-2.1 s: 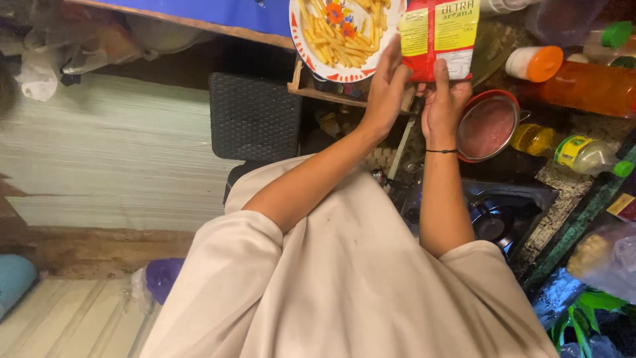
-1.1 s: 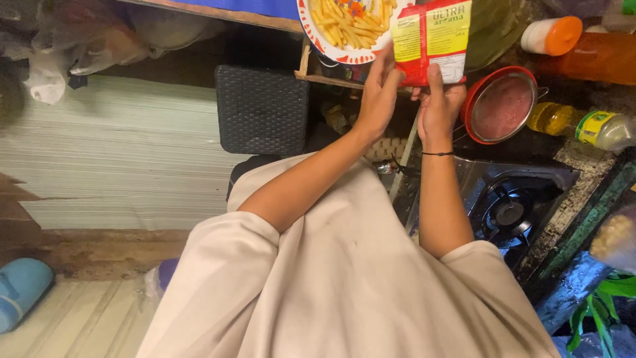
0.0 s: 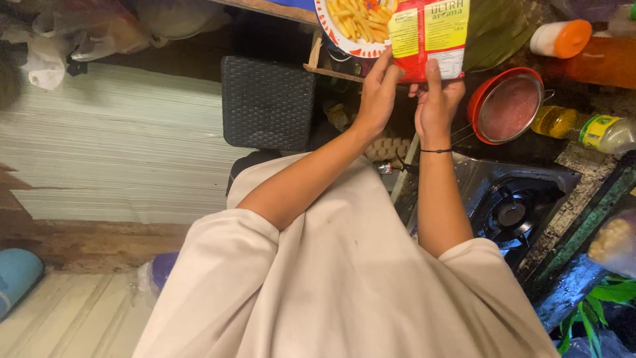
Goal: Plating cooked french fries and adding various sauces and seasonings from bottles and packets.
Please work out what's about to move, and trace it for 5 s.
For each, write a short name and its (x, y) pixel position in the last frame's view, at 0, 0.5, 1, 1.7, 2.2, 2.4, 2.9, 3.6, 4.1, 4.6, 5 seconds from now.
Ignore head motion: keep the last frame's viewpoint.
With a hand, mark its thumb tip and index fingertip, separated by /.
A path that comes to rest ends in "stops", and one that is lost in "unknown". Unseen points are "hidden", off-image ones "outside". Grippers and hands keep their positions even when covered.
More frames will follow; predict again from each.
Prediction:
red and yellow seasoning packet: (428, 39) (427, 33) (414, 28) (404, 21) (402, 12) (401, 7) outside outside outside outside outside
left hand: (401, 66)/(408, 41) (402, 63)/(405, 37) (389, 62)/(395, 42) (377, 58)/(366, 23) (381, 50)/(387, 29) (381, 43)/(381, 18) (379, 34)/outside (377, 20)/outside outside outside outside
right hand: (431, 61)/(429, 54) (431, 55)/(430, 47) (420, 52)/(418, 44) (411, 45)/(409, 38) (409, 38)/(408, 30) (409, 32)/(406, 27) (408, 17)/(405, 17) outside outside outside outside

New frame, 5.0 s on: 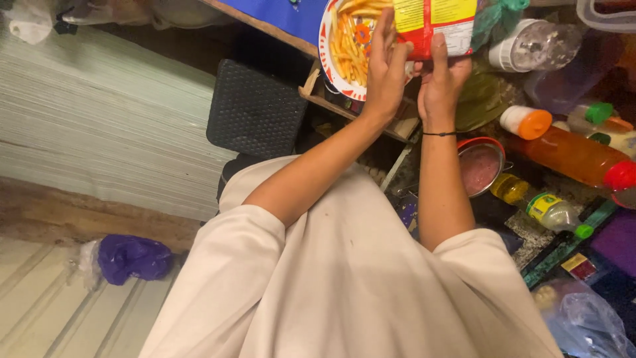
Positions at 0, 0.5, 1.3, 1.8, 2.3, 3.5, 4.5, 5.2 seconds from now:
red and yellow seasoning packet: (434, 19) (439, 27) (451, 26) (458, 37) (464, 51) (454, 70) (443, 90) (429, 101)
left hand: (405, 44)/(388, 9) (417, 50)/(420, 31) (426, 43)/(432, 29) (433, 52)/(440, 36) (438, 66)/(440, 41) (429, 88)/(439, 73) (419, 106)/(409, 75) (406, 118)/(408, 94)
right hand: (437, 37)/(436, 28) (440, 48)/(435, 43) (451, 41)/(449, 33) (458, 54)/(454, 46) (463, 69)/(456, 61) (452, 89)/(449, 82) (441, 112)/(437, 102) (425, 123)/(424, 113)

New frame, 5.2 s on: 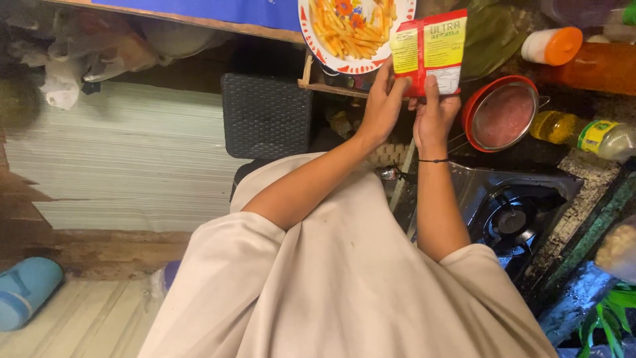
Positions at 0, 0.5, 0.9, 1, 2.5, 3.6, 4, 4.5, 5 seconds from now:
red and yellow seasoning packet: (429, 54) (434, 40) (438, 15) (444, 6) (399, 12) (408, 26) (449, 7) outside outside
left hand: (408, 78)/(405, 53) (416, 73)/(415, 46) (420, 40)/(418, 14) (416, 33)/outside (376, 54)/(360, 27) (401, 63)/(398, 42) (417, 28)/outside outside outside
right hand: (431, 78)/(428, 69) (436, 64)/(433, 54) (440, 35)/(436, 28) (447, 27)/(440, 18) (407, 37)/(403, 33) (407, 56)/(411, 45) (470, 19)/(472, 9) outside outside

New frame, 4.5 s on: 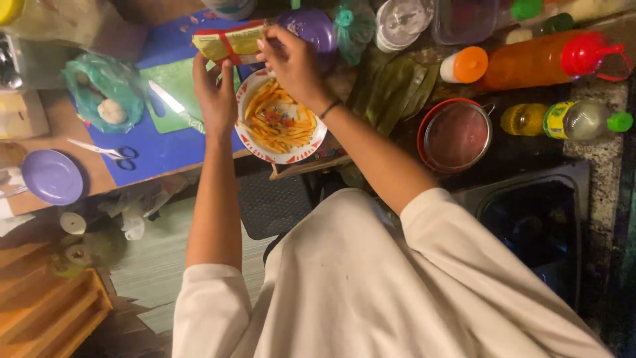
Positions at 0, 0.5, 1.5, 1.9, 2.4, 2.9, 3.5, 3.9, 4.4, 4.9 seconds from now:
red and yellow seasoning packet: (231, 44) (236, 31) outside hidden hidden hidden hidden hidden hidden hidden
orange sauce squeeze bottle with red cap: (529, 62) (529, 62) (529, 62) (529, 62) (529, 62) (569, 94) (317, 220) (306, 229) (326, 179) (340, 159)
left hand: (226, 60)/(217, 45) (231, 44)/(227, 33) (283, 118)/(280, 100) (286, 122)/(281, 108) (293, 137)/(294, 139) (324, 203)/(327, 202) (319, 243)/(296, 198) (307, 257)/(286, 214) (342, 241)/(295, 169) (262, 208)/(251, 189)
right hand: (258, 46)/(256, 45) (266, 31)/(269, 42) outside outside (525, 79)/(563, 96) (554, 85)/(615, 116) (335, 220)/(347, 207) (364, 171)/(364, 200) (306, 217)/(323, 178) (339, 187)/(347, 149)

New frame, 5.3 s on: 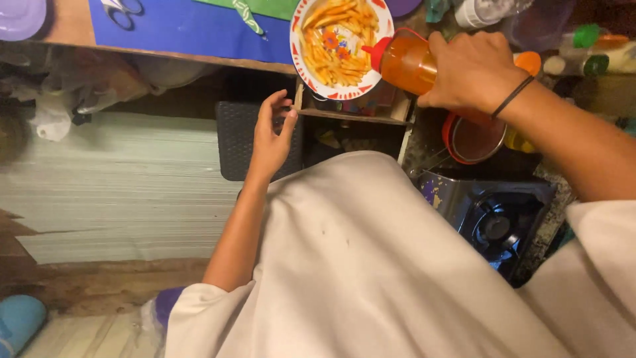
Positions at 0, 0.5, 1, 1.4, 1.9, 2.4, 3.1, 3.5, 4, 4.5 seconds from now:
orange sauce squeeze bottle with red cap: (425, 73) (415, 67) (409, 68) (418, 61) (412, 67) (413, 62) (412, 65) (415, 63) (421, 77) (391, 113)
left hand: (293, 112)/(286, 93) (287, 111)/(282, 93) (288, 111)/(282, 94) (287, 113)/(281, 96) (288, 115)/(282, 97) (288, 116)/(283, 99) (288, 116)/(282, 98) (288, 116)/(283, 99) (294, 117)/(291, 101) (406, 122)/(367, 80)
right hand: (416, 102)/(440, 51) (401, 95)/(423, 45) (400, 95)/(416, 46) (406, 87)/(427, 34) (400, 94)/(422, 45) (402, 88)/(425, 39) (401, 91)/(423, 44) (405, 90)/(426, 38) (403, 103)/(435, 52) (380, 146)/(405, 101)

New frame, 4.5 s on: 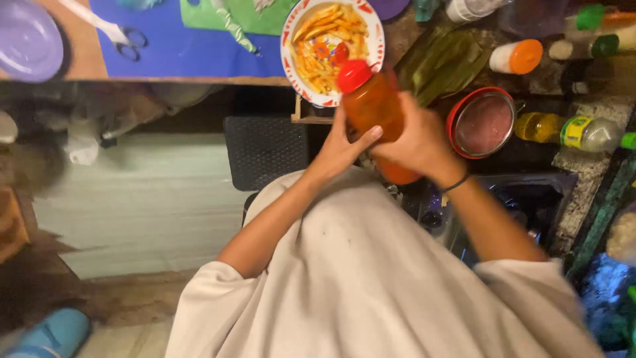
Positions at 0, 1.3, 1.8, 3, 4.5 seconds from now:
orange sauce squeeze bottle with red cap: (376, 117) (405, 94) (398, 90) (372, 127) outside
left hand: (390, 125)/(354, 86) (365, 129)/(369, 132) (356, 130)/(363, 133) (385, 120)/(361, 81) (540, 123)/(567, 68)
right hand: (369, 150)/(390, 104) (384, 111)/(400, 61) (385, 106)/(398, 58) (464, 82)/(476, 45) (610, 84)/outside

